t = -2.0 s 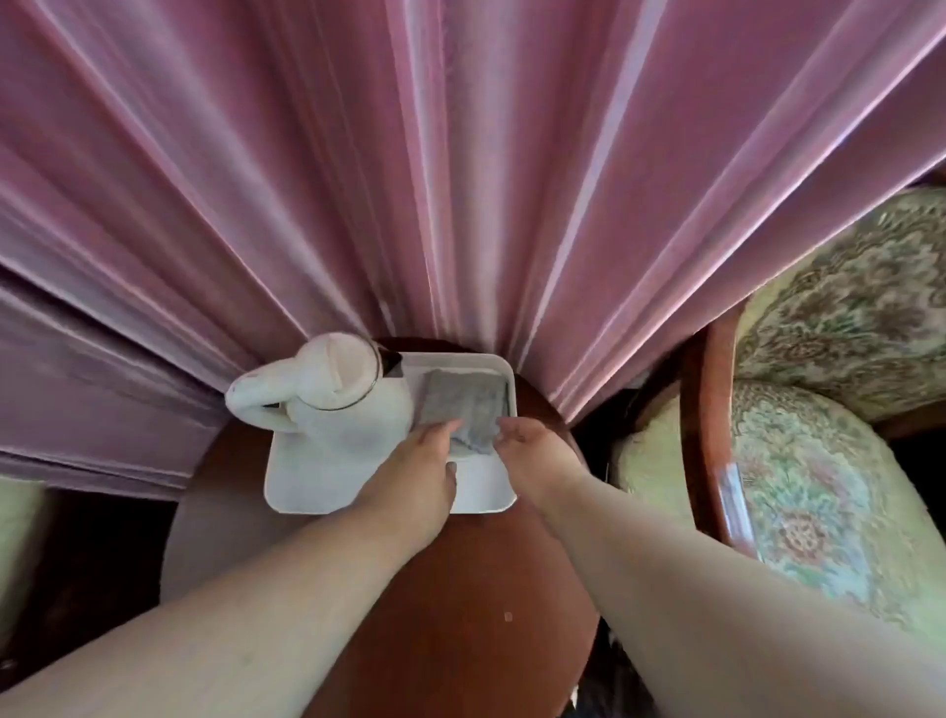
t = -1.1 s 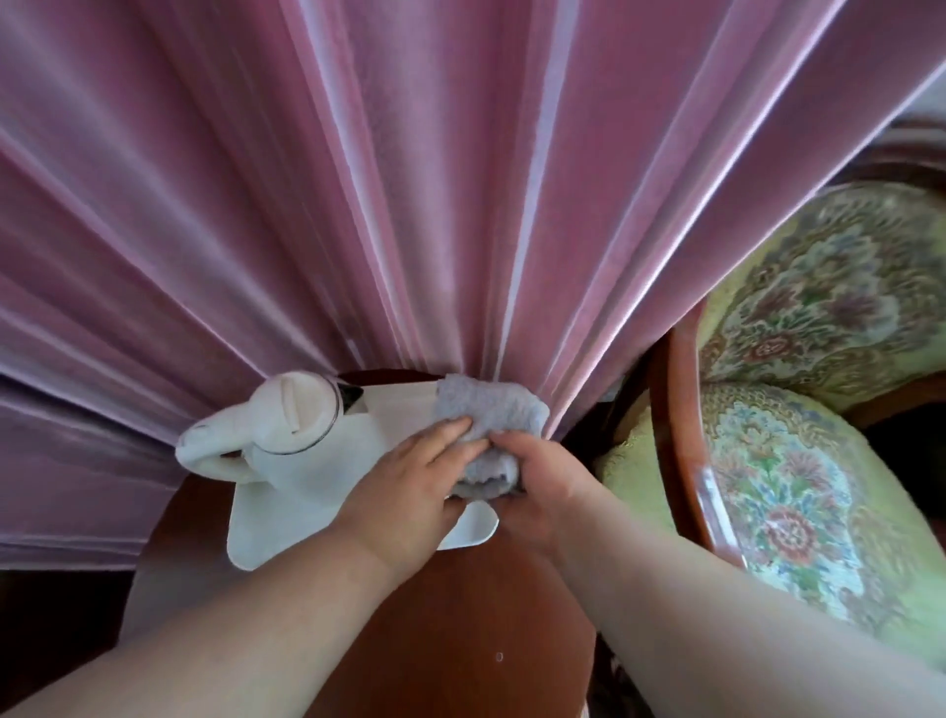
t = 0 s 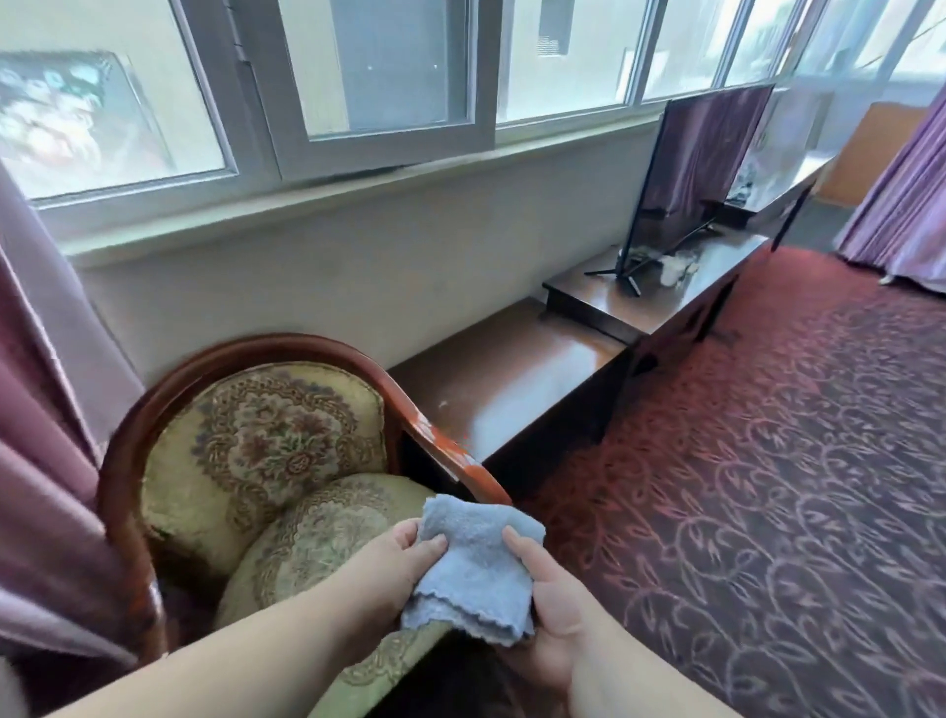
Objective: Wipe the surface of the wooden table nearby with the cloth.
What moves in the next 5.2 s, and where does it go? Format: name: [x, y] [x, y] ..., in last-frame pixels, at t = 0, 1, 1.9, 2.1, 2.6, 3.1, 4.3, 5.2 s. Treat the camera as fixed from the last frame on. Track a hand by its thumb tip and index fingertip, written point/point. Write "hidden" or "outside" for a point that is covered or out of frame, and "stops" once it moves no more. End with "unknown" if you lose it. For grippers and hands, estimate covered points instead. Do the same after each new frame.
blue-grey cloth: [473, 569] [510, 394] [465, 391] [439, 380] [462, 406] [412, 399] [444, 376] [476, 418]
left hand: [444, 545]/[453, 539] [477, 398]/[473, 394] [441, 428]/[421, 427] [442, 428]/[421, 428] [442, 431]/[421, 429] [443, 431]/[422, 430] [443, 429]/[421, 428] [442, 431]/[427, 424]
right hand: [495, 539]/[460, 564] [518, 390]/[505, 402] [458, 405]/[451, 388] [430, 388]/[422, 379] [474, 415]/[455, 418] [421, 403]/[401, 409] [437, 386]/[427, 376] [471, 434]/[457, 423]

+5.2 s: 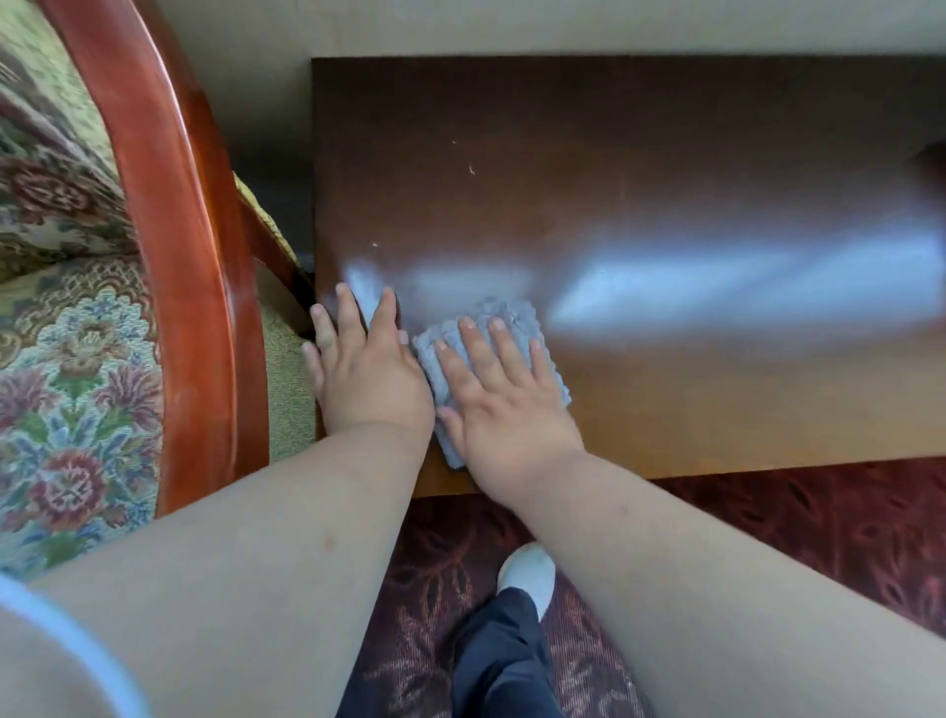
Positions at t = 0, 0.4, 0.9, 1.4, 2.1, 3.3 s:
blue-grey cloth: [491, 373] [423, 231] [572, 279] [491, 366] [446, 271] [451, 376]
left hand: [393, 338]/[381, 291] [429, 408]/[390, 350] [441, 407]/[400, 350] [437, 405]/[408, 346] [432, 411]/[402, 348] [274, 392]/[220, 259]
right hand: [445, 405]/[447, 342] [373, 247]/[378, 188] [525, 292]/[542, 241] [451, 405]/[447, 344] [422, 300]/[402, 251] [397, 399]/[414, 336]

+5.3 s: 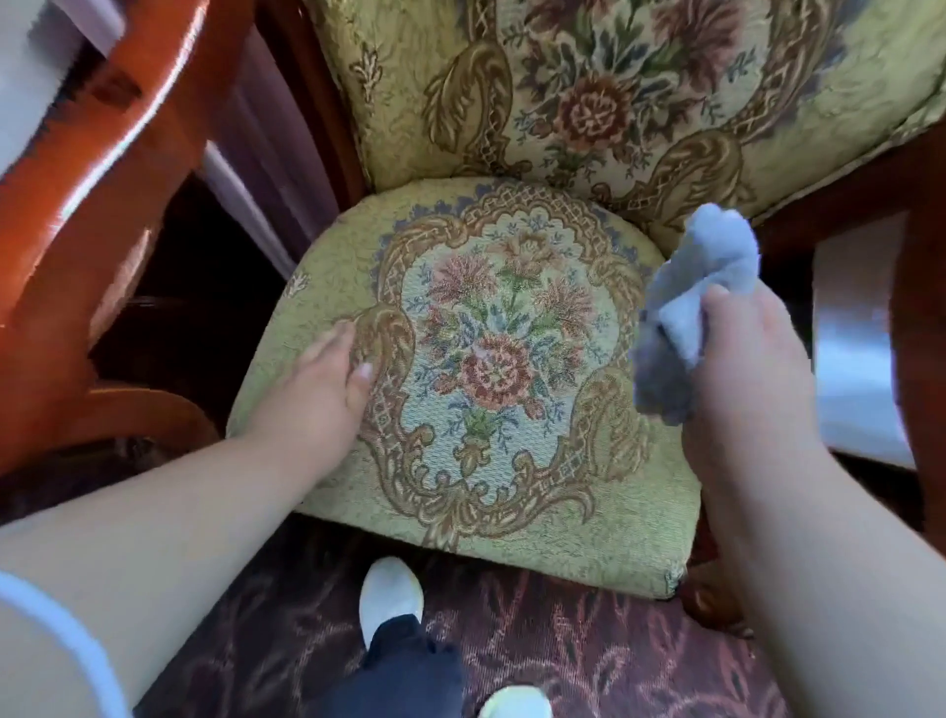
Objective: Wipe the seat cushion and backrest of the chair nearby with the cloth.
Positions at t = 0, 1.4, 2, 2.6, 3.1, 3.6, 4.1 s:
blue-grey cloth: [692, 306] [541, 247] [583, 285] [462, 388] [417, 273] [492, 321] [585, 279]
left hand: [368, 363]/[347, 322] [374, 340]/[377, 292] [396, 339]/[397, 286] [396, 342]/[397, 288] [388, 340]/[388, 292] stops
right hand: [702, 299]/[672, 290] [539, 265]/[547, 233] [578, 303]/[598, 267] [462, 427]/[449, 370] [398, 312]/[398, 263] [485, 359]/[486, 308] [582, 293]/[595, 266]

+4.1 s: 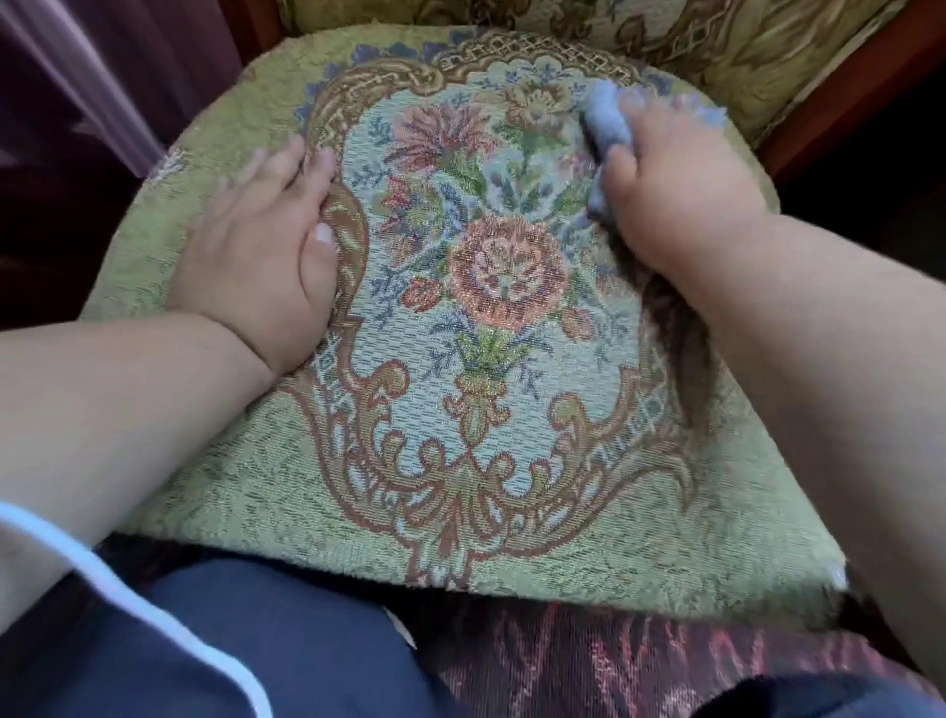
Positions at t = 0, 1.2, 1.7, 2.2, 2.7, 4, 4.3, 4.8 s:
blue-grey cloth: [628, 133] [630, 134] [484, 266] [667, 181] [474, 190] outside hidden outside
left hand: [322, 226]/[323, 152] [322, 221]/[321, 152] [319, 226]/[320, 154] [323, 227]/[323, 153] [338, 213]/[334, 139] outside outside outside
right hand: [629, 149]/[640, 118] [606, 150]/[635, 108] [484, 333]/[491, 241] [590, 187]/[589, 151] [458, 224]/[452, 152] outside unknown

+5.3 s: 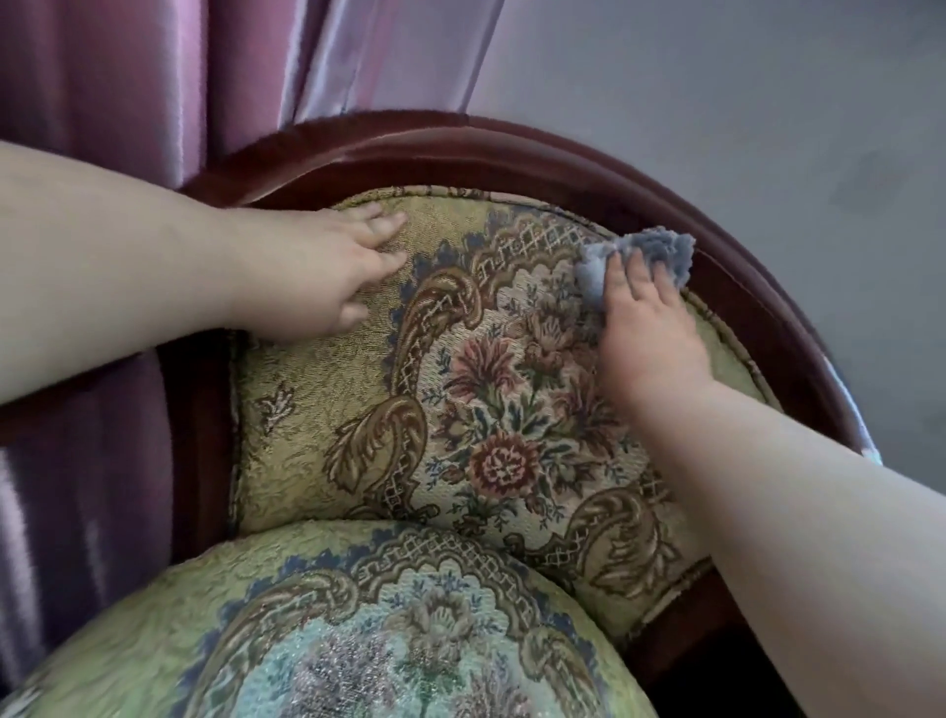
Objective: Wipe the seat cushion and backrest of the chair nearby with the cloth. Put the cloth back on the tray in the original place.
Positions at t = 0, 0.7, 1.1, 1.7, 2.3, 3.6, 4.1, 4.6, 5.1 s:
blue-grey cloth: [636, 268] [642, 275] [519, 232] [677, 325] [672, 306] hidden hidden hidden outside
right hand: [631, 321]/[624, 244] [632, 326]/[633, 247] [507, 285]/[497, 200] [643, 364]/[659, 290] [657, 361]/[657, 292] unknown

